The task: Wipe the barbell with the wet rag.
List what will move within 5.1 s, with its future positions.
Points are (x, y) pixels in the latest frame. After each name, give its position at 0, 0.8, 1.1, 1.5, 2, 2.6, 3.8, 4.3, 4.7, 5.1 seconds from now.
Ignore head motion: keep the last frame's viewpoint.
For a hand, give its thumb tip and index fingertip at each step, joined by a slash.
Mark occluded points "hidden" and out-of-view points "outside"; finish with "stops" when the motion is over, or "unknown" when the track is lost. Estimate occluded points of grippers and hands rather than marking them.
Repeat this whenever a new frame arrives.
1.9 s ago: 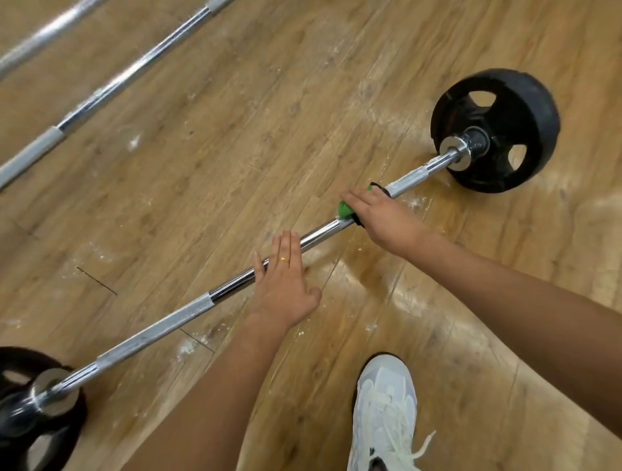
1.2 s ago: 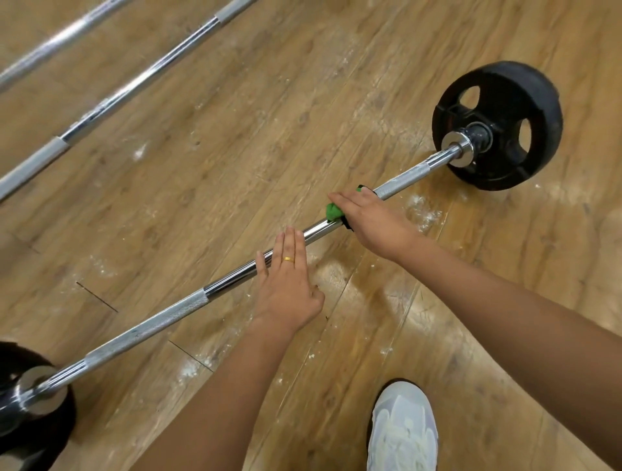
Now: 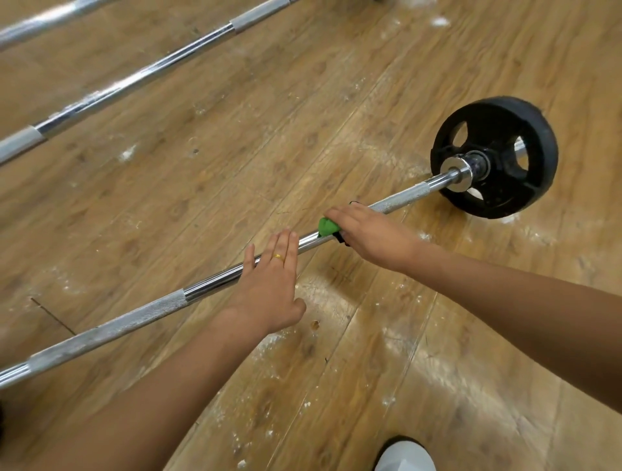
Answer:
chrome barbell with black plates: (262, 261) (265, 266) (276, 287) (290, 324) (307, 356) (315, 378) (345, 443) (347, 447) (340, 432) (321, 391)
green rag with black trim: (339, 222) (356, 220) (382, 229) (391, 259) (401, 292) (420, 304) (448, 367) (462, 359) (459, 339) (435, 309)
left hand: (303, 293)/(290, 228) (311, 297)/(294, 232) (322, 324)/(306, 254) (339, 367)/(323, 292) (350, 412)/(337, 328) (353, 414)/(333, 332) outside/(364, 419) outside/(366, 426) outside/(356, 402) (357, 442)/(337, 360)
right hand: (343, 232)/(329, 214) (358, 229)/(344, 214) (384, 235)/(368, 226) (394, 269)/(376, 252) (401, 305)/(382, 290) (423, 318)/(405, 296) (450, 391)/(429, 356) (467, 378)/(447, 344) (459, 357)/(442, 326) (438, 321)/(421, 294)

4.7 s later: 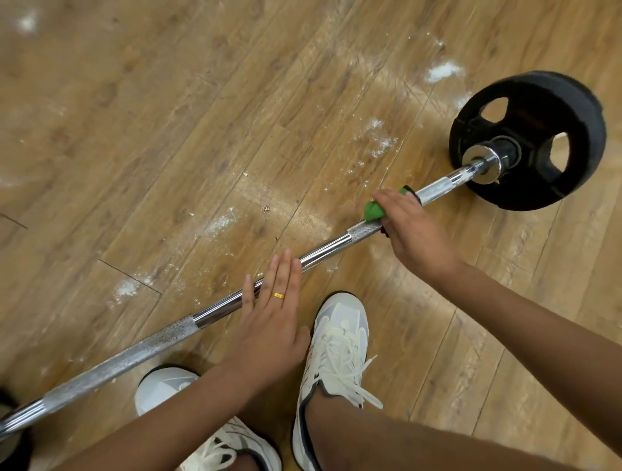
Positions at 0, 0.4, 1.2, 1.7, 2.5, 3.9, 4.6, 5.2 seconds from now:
chrome barbell with black plates: (276, 278) (260, 248) (230, 190) (222, 173) (218, 163) (258, 208) (261, 235) (276, 253)
green rag with black trim: (389, 205) (369, 179) (350, 125) (343, 113) (354, 102) (395, 136) (417, 143) (446, 143)
left hand: (304, 316)/(288, 253) (294, 288)/(272, 221) (270, 220)/(245, 157) (272, 218)/(252, 150) (267, 208)/(246, 141) (332, 222)/(329, 155) (346, 241)/(340, 175) (356, 262)/(352, 198)
right hand: (387, 220)/(375, 195) (371, 190)/(358, 166) (350, 137)/(337, 116) (345, 127)/(331, 103) (355, 118)/(339, 94) (385, 155)/(383, 130) (415, 154)/(405, 135) (441, 155)/(434, 136)

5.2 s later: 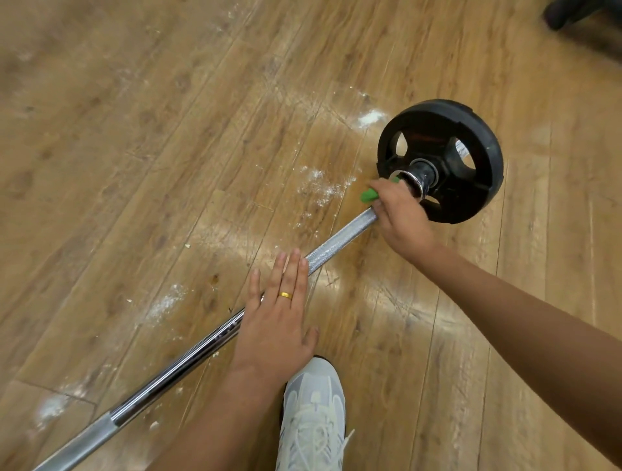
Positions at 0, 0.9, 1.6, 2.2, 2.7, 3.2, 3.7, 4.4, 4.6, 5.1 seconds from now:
chrome barbell with black plates: (223, 334) (188, 300) (160, 269) (137, 245) (143, 250) (145, 241) (126, 215) (153, 184) (152, 188) (136, 193)
green rag with black trim: (380, 189) (362, 162) (337, 144) (280, 106) (269, 101) (289, 59) (291, 52) (287, 68) (280, 70) (249, 49)
left hand: (314, 325)/(297, 259) (286, 279)/(266, 222) (228, 242)/(184, 214) (201, 215)/(157, 188) (207, 223)/(172, 203) (243, 200)/(215, 156) (255, 182)/(225, 132) (290, 135)/(246, 91) (276, 139)/(240, 87) (270, 92)/(225, 84)
right hand: (378, 201)/(368, 183) (360, 175)/(348, 164) (344, 165)/(329, 130) (288, 120)/(266, 98) (274, 110)/(257, 98) (307, 80)/(280, 41) (320, 65)/(279, 43) (298, 93)/(272, 52) (290, 81)/(272, 46) (260, 60)/(235, 29)

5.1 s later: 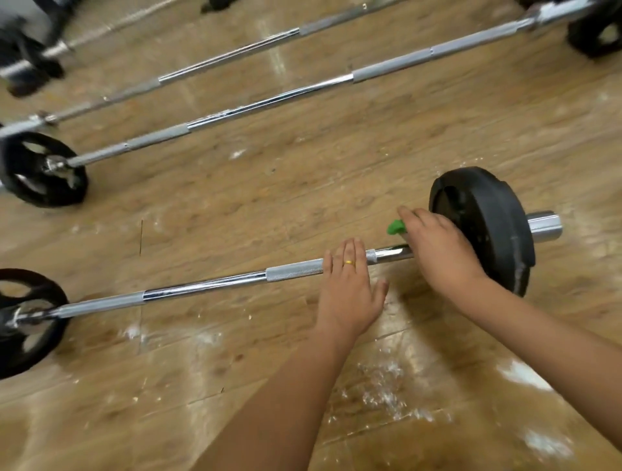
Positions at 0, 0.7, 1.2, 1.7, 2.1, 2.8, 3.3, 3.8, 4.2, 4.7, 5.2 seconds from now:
chrome barbell with black plates: (206, 286) (209, 281) (212, 273) (212, 258) (212, 245) (212, 248) (210, 277) (210, 300) (210, 315) (218, 318) (231, 299)
green rag with black trim: (406, 226) (409, 239) (403, 217) (399, 207) (394, 194) (395, 199) (405, 234) (407, 244) (408, 255) (438, 237) (523, 239)
left hand: (387, 275)/(357, 242) (378, 268)/(355, 235) (374, 258)/(353, 224) (367, 239)/(348, 207) (362, 221)/(345, 194) (363, 230)/(347, 204) (376, 255)/(354, 227) (379, 282)/(362, 250) (383, 304)/(366, 268) (389, 309)/(365, 270) (388, 290)/(363, 257)
right hand: (412, 239)/(403, 206) (420, 254)/(415, 220) (407, 228)/(405, 199) (410, 219)/(404, 188) (409, 207)/(400, 180) (408, 210)/(398, 178) (420, 248)/(408, 215) (420, 261)/(410, 225) (417, 266)/(410, 241) (439, 247)/(439, 212) (526, 245)/(514, 221)

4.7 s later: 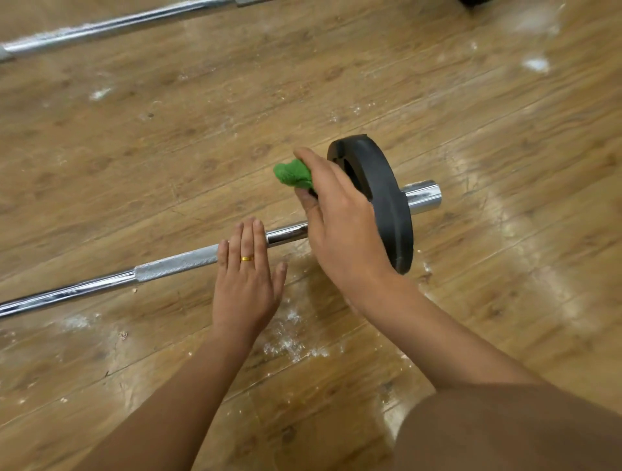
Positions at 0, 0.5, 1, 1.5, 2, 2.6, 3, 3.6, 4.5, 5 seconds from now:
chrome barbell with black plates: (55, 296) (70, 271) (90, 259) (95, 266) (106, 292) (103, 309) (88, 307) (76, 283) (93, 250) (84, 228)
green rag with black trim: (303, 176) (396, 178) (400, 170) (410, 183) (434, 220) (423, 238) (423, 241) (419, 220) (415, 181) (402, 148)
left hand: (278, 259)/(252, 222) (276, 240)/(250, 209) (291, 212)/(276, 189) (295, 228)/(278, 207) (306, 262)/(284, 230) (306, 282)/(287, 245) (304, 275)/(286, 239) (301, 261)/(284, 224) (304, 237)/(284, 199) (300, 214)/(279, 175)
right hand: (303, 186)/(303, 147) (398, 184)/(390, 161) (385, 175)/(385, 167) (405, 189)/(400, 177) (425, 231)/(422, 212) (418, 244)/(410, 236) (408, 251)/(400, 234) (410, 229)/(402, 211) (408, 193)/(403, 172) (396, 154)/(391, 149)

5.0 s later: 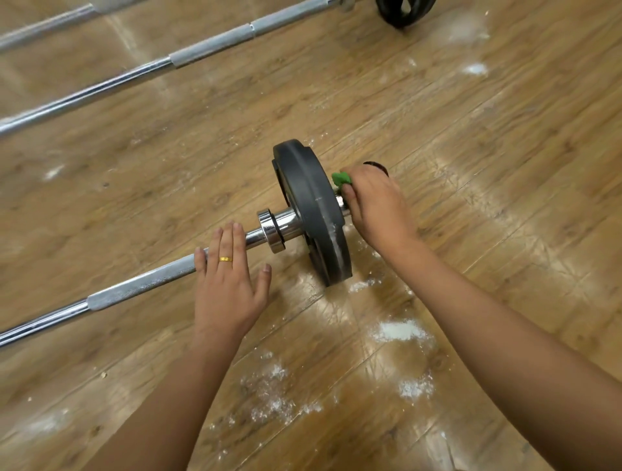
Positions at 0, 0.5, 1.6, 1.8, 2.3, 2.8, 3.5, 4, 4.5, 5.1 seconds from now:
chrome barbell with black plates: (13, 335) (12, 321) (37, 296) (42, 293) (11, 313) (19, 331) (18, 377) (38, 399) (47, 421) (63, 404)
green rag with black trim: (354, 177) (345, 174) (342, 157) (340, 158) (337, 170) (356, 181) (369, 207) (373, 221) (387, 226) (388, 246)
left hand: (263, 262)/(234, 226) (258, 254)/(230, 214) (228, 236)/(221, 215) (228, 234)/(225, 212) (227, 236)/(221, 217) (237, 251)/(230, 228) (258, 278)/(245, 258) (269, 301)/(250, 274) (280, 323)/(258, 292) (279, 314)/(256, 286)
right hand: (348, 184)/(344, 179) (334, 186)/(327, 173) (339, 167)/(332, 152) (337, 167)/(331, 152) (327, 181)/(319, 162) (342, 195)/(331, 174) (352, 217)/(345, 197) (366, 230)/(359, 209) (379, 233)/(371, 228) (376, 268)/(366, 246)

